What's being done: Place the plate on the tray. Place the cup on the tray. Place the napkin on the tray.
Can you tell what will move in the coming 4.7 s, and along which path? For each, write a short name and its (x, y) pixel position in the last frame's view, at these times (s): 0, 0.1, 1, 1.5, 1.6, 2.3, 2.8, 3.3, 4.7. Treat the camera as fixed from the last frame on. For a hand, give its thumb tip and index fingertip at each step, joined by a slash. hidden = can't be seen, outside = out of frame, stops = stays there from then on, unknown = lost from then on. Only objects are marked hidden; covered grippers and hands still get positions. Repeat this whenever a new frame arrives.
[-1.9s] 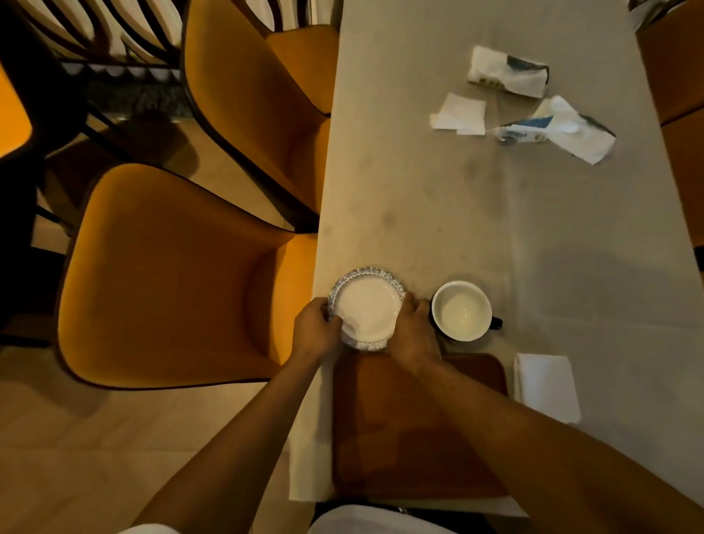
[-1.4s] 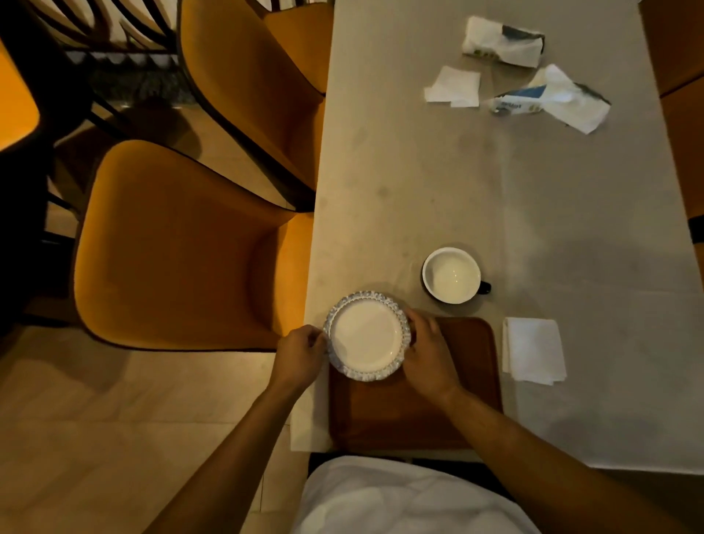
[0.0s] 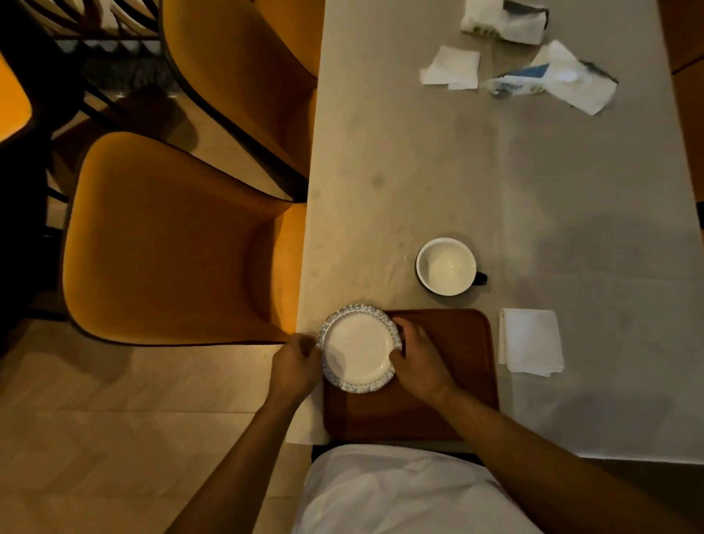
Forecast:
cup with black handle: (447, 266) (447, 266) (450, 292) (460, 334) (460, 334) (463, 331) stops
folded white square napkin: (531, 341) (531, 341) (531, 341) (531, 341) (531, 341) (531, 341) (531, 341) (531, 341) (463, 425)
left hand: (316, 339)/(310, 337) (316, 318)/(306, 316) (423, 293)/(426, 282) (436, 339)/(435, 319) (437, 339)/(436, 319) (441, 336)/(436, 319) (437, 326)/(429, 316) (527, 316)/(521, 301) (429, 425)/(420, 395)
right hand: (397, 343)/(398, 318) (419, 318)/(421, 306) (474, 297)/(469, 273) (484, 331)/(474, 306) (485, 331)/(475, 306) (489, 328)/(480, 304) (503, 322)/(499, 308) (553, 346)/(562, 336) (487, 421)/(474, 414)

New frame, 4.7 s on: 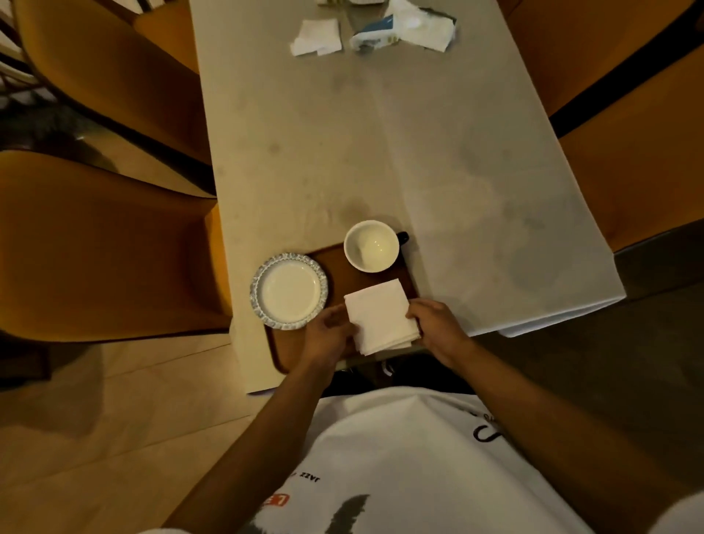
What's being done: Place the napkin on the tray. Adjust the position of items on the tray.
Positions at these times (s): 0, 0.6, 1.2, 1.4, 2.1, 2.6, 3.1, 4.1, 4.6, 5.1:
white plate with patterned rim: (289, 291) (289, 291) (289, 291) (289, 291) (289, 291) (290, 290) (290, 296) (298, 337) (304, 334) (304, 334)
folded white square napkin: (382, 317) (380, 307) stops
left hand: (358, 329)/(349, 310) (363, 320)/(356, 302) (359, 330)/(353, 310) (358, 329)/(355, 308) (311, 323)/(314, 316) (259, 307)/(252, 293) (264, 315)/(254, 298) (270, 360)/(261, 337) (267, 353)/(257, 336) (336, 259)/(333, 251)
right hand: (407, 313)/(398, 313) (410, 303)/(406, 293) (415, 311)/(410, 299) (416, 311)/(411, 299) (367, 307)/(363, 300) (330, 295)/(317, 265) (325, 304)/(321, 275) (336, 343)/(330, 312) (339, 336)/(332, 307) (405, 245)/(412, 226)

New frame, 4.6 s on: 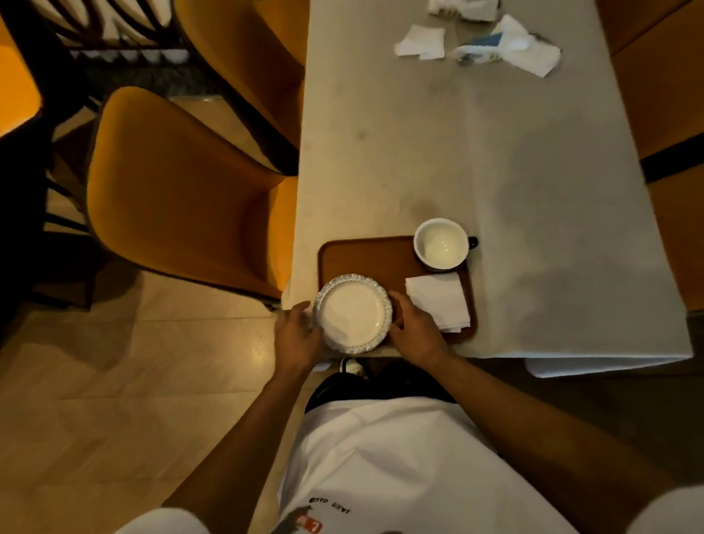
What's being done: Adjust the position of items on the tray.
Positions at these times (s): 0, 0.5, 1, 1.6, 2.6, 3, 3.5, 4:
cup with black handle: (441, 244) (441, 244) (438, 245) (406, 248) (392, 249) stops
folded white square napkin: (439, 301) (439, 301) (439, 301) (439, 301) (439, 301) (439, 301) (453, 297) (446, 296)
left hand: (317, 323)/(309, 305) (402, 249)/(398, 241) (412, 243)/(414, 236) (379, 247)/(379, 241) (363, 257)/(366, 260) (421, 311)/(422, 306) (427, 308)/(433, 300) (418, 306)/(422, 289)
right hand: (389, 323)/(388, 294) (472, 250)/(482, 234) (466, 247)/(459, 234) (434, 248)/(427, 234) (449, 270)/(442, 260) (447, 295)/(441, 275) (462, 289)/(462, 286) (460, 295)/(461, 284)

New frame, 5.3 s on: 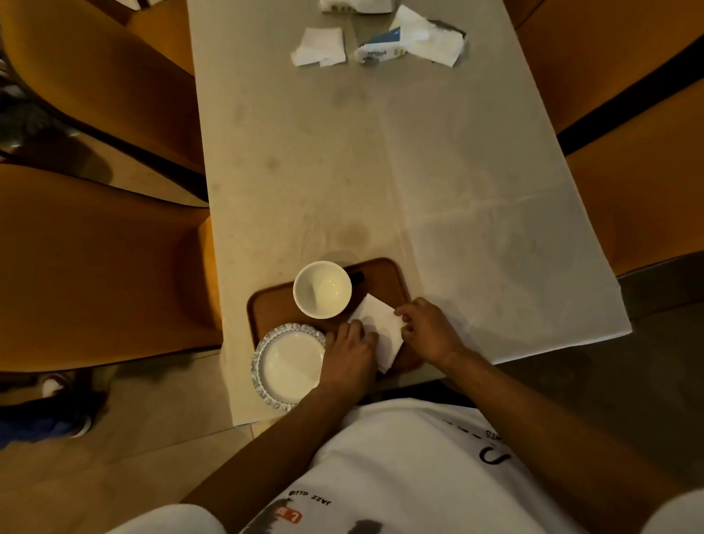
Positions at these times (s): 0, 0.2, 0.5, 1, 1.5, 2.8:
left hand: (374, 358)/(372, 335) (371, 357)/(369, 336) (369, 357)/(369, 331) (376, 358)/(373, 331) (388, 365)/(376, 333) (385, 372)/(371, 344)
right hand: (407, 328)/(397, 312) (405, 328)/(395, 313) (402, 329)/(393, 313) (402, 327)/(396, 310) (388, 359)/(385, 316) (386, 361)/(385, 323)

